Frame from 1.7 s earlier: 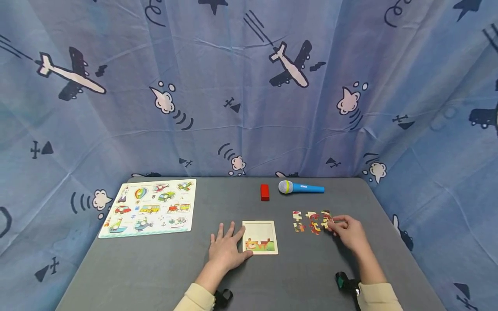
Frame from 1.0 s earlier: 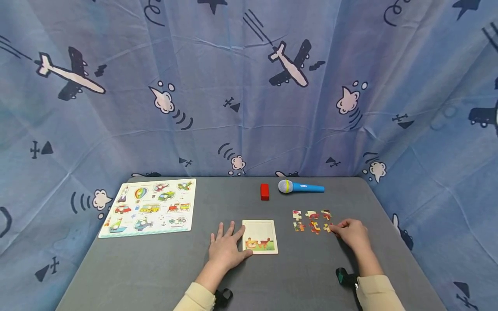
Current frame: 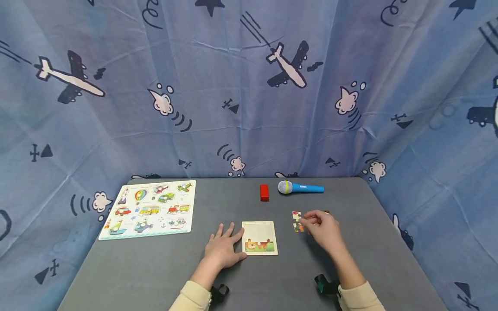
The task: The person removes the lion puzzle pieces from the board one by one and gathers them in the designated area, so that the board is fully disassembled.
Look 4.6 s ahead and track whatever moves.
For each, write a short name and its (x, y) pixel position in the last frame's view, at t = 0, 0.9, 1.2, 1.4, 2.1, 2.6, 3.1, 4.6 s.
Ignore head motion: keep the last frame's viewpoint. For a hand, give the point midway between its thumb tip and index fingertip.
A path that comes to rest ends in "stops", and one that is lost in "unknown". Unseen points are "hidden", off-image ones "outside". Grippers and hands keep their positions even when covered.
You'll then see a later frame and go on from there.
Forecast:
orange and green corner puzzle piece: (250, 245) (250, 245) (250, 245) (250, 245) (250, 245) (253, 245) (284, 236) hidden
right hand: (310, 217) (275, 227) (264, 234) (258, 240) (258, 244) (261, 240) (292, 233) (299, 231)

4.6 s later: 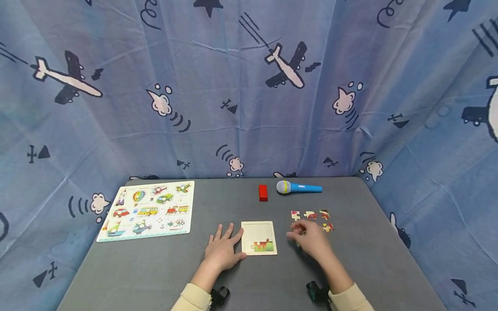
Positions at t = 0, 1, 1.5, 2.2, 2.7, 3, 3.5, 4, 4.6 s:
green and red edge puzzle piece: (259, 246) (258, 246) (258, 246) (255, 245) (276, 228) (303, 230) (316, 241) stops
right hand: (298, 230) (266, 245) (266, 247) (266, 243) (286, 230) (313, 226) (328, 236) (329, 237) (309, 220)

